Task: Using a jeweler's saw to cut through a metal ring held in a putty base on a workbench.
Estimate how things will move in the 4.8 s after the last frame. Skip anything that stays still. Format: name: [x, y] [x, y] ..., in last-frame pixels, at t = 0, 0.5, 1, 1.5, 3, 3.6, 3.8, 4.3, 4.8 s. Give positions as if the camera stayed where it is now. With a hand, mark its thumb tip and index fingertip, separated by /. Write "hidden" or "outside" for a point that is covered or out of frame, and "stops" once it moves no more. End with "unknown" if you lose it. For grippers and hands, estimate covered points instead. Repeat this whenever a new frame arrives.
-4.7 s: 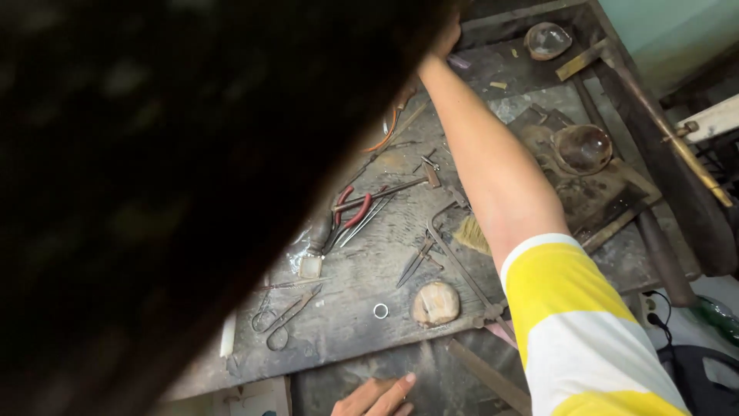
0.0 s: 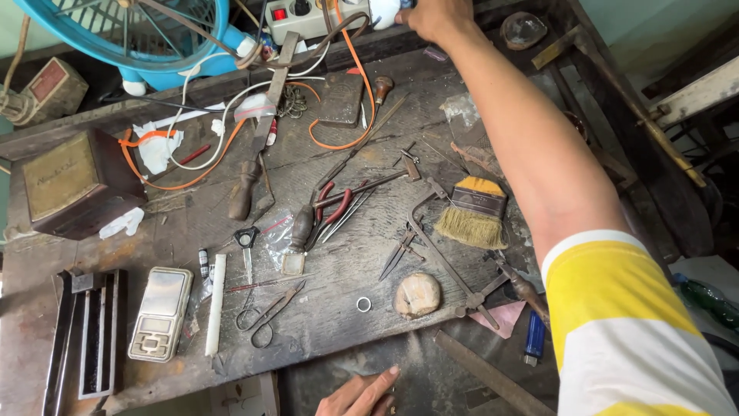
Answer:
black smartphone: [387, 12] [387, 9] [386, 6] [384, 2] [383, 7] outside outside outside [394, 12]
left hand: [384, 387]/[394, 368] [376, 376]/[386, 359] [375, 376]/[382, 359] [371, 373]/[380, 357] [388, 395]/[396, 378] [383, 378]/[391, 363] [383, 377]/[391, 362] [381, 379]/[389, 362] [391, 402]/[377, 408]

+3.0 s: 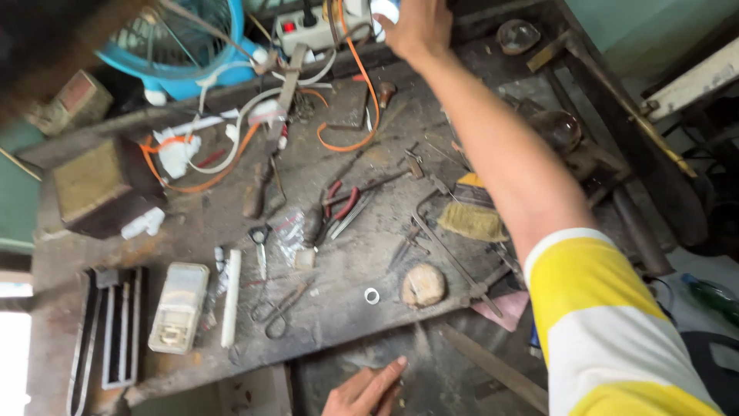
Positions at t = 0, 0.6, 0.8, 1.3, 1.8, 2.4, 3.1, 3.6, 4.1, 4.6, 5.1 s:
jeweler's saw: [453, 259] [453, 259] [453, 259] [453, 259] [453, 259] [453, 259] [536, 287] [425, 331] [433, 336] [502, 318] [542, 291]
white wax candle stick: [231, 298] [231, 298] [231, 298] [231, 298] [231, 298] [231, 298] [231, 284] [399, 385] [408, 392] [282, 291] [225, 297]
black smartphone: [386, 14] outside outside outside [396, 17] hidden hidden hidden hidden hidden hidden
left hand: [396, 378]/[403, 360] [390, 366]/[398, 350] [391, 364]/[398, 348] [389, 367]/[396, 349] [398, 386]/[385, 392] [320, 308]/[304, 280] [245, 288]/[222, 277] [401, 382]/[410, 365] [410, 393]/[421, 376] [299, 305]/[289, 285] [382, 298]/[382, 278]

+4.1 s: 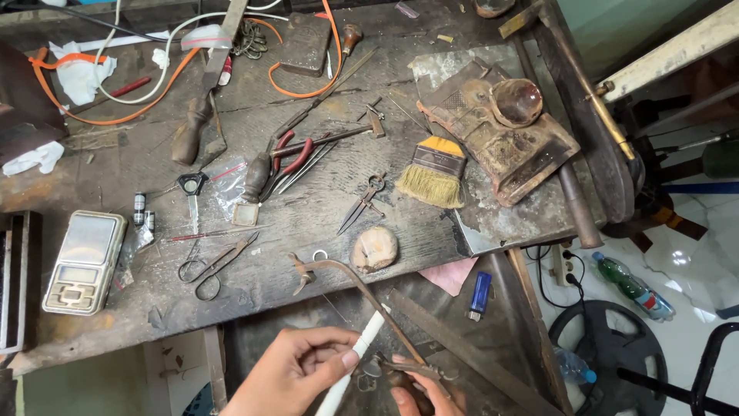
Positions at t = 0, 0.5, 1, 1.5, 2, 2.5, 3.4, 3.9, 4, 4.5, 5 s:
jeweler's saw: [379, 305] [447, 289] [486, 265] [451, 267] [417, 260] [413, 253] [415, 277] [409, 257] [413, 281] [405, 248] [406, 255]
white wax candle stick: [352, 361] [218, 255] [146, 259] stops
left hand: [354, 361]/[366, 345] [237, 271]/[226, 248] [331, 266]/[332, 245] [380, 256]/[382, 242] [383, 256]/[376, 250] [376, 253]/[373, 250] stops
right hand: [403, 386]/[401, 367] [429, 374]/[435, 346] [458, 355]/[469, 319] [426, 356]/[449, 310] [415, 344]/[414, 323] [413, 331]/[411, 311] [409, 345]/[407, 327] [409, 342]/[406, 322] [413, 351]/[410, 334] [410, 337]/[407, 314] [412, 346]/[410, 322]

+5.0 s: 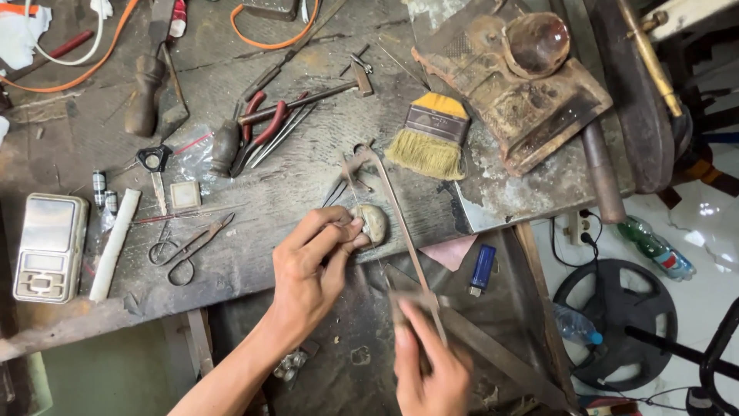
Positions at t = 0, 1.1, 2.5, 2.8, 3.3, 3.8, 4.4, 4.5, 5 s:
jeweler's saw: [403, 229] [407, 231] [407, 234] [404, 226] [410, 236] [411, 241] [407, 245] [409, 241] [409, 254]

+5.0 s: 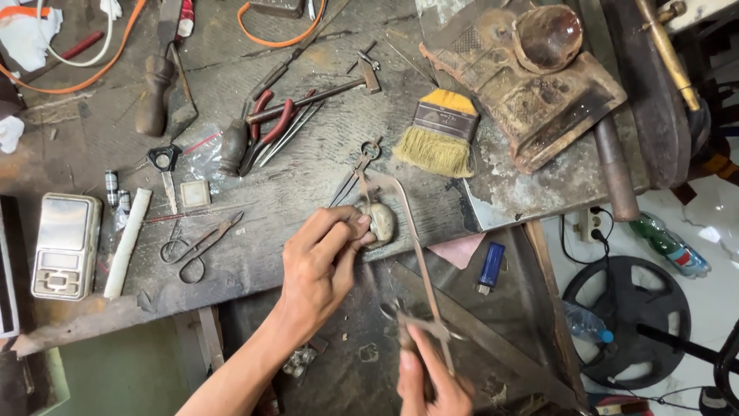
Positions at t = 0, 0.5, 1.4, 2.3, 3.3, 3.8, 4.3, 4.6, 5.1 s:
jeweler's saw: [418, 252] [422, 250] [418, 249] [419, 244] [416, 234] [422, 246] [412, 217] [411, 216] [412, 229]
left hand: [366, 228]/[357, 241] [370, 230]/[368, 229] [367, 227]/[360, 237] stops
right hand: [405, 347]/[405, 321] [410, 350]/[411, 326] [408, 348]/[409, 321] [412, 346]/[414, 318] [404, 338]/[405, 310] [413, 351]/[416, 323] [408, 331]/[409, 302] [405, 331]/[406, 301] [406, 342]/[407, 313]

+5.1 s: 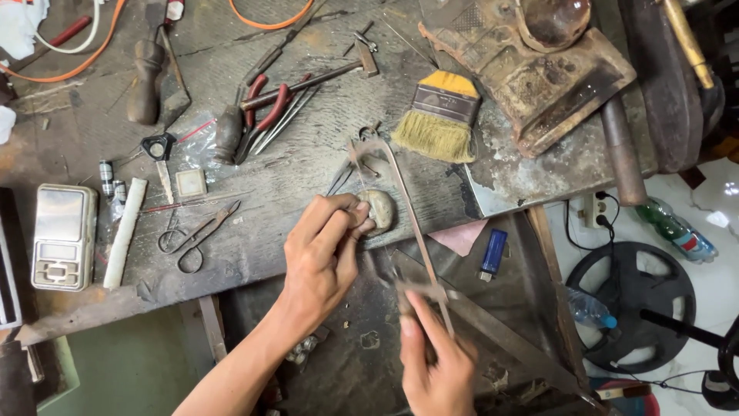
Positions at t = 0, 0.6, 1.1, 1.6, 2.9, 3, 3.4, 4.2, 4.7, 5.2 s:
jeweler's saw: [412, 217] [413, 215] [414, 219] [509, 220] [508, 215] [498, 215] [460, 229] [477, 224] [419, 210] [412, 188]
white wax candle stick: [125, 232] [125, 232] [125, 232] [125, 232] [125, 232] [103, 220] [117, 242] [219, 215] stops
small silver ring: hidden hidden hidden [370, 211] [322, 225] [322, 225] [322, 225] [322, 225] [376, 211] [372, 214]
left hand: [363, 216]/[360, 227] [365, 215]/[361, 225] [365, 216]/[359, 229] [365, 224]/[359, 209] [148, 231]/[138, 204] [132, 235]/[122, 211] [136, 250]/[125, 228] [299, 240]/[295, 214] [370, 221]/[373, 209] [369, 219]/[368, 218]
right hand: [407, 331]/[408, 302] [405, 328]/[406, 301] [403, 330]/[406, 302] [456, 326]/[465, 299] [470, 323]/[473, 298] [464, 325]/[467, 300] [440, 348]/[446, 320] [444, 338]/[462, 304] [424, 323]/[431, 293] [407, 298]/[410, 271]

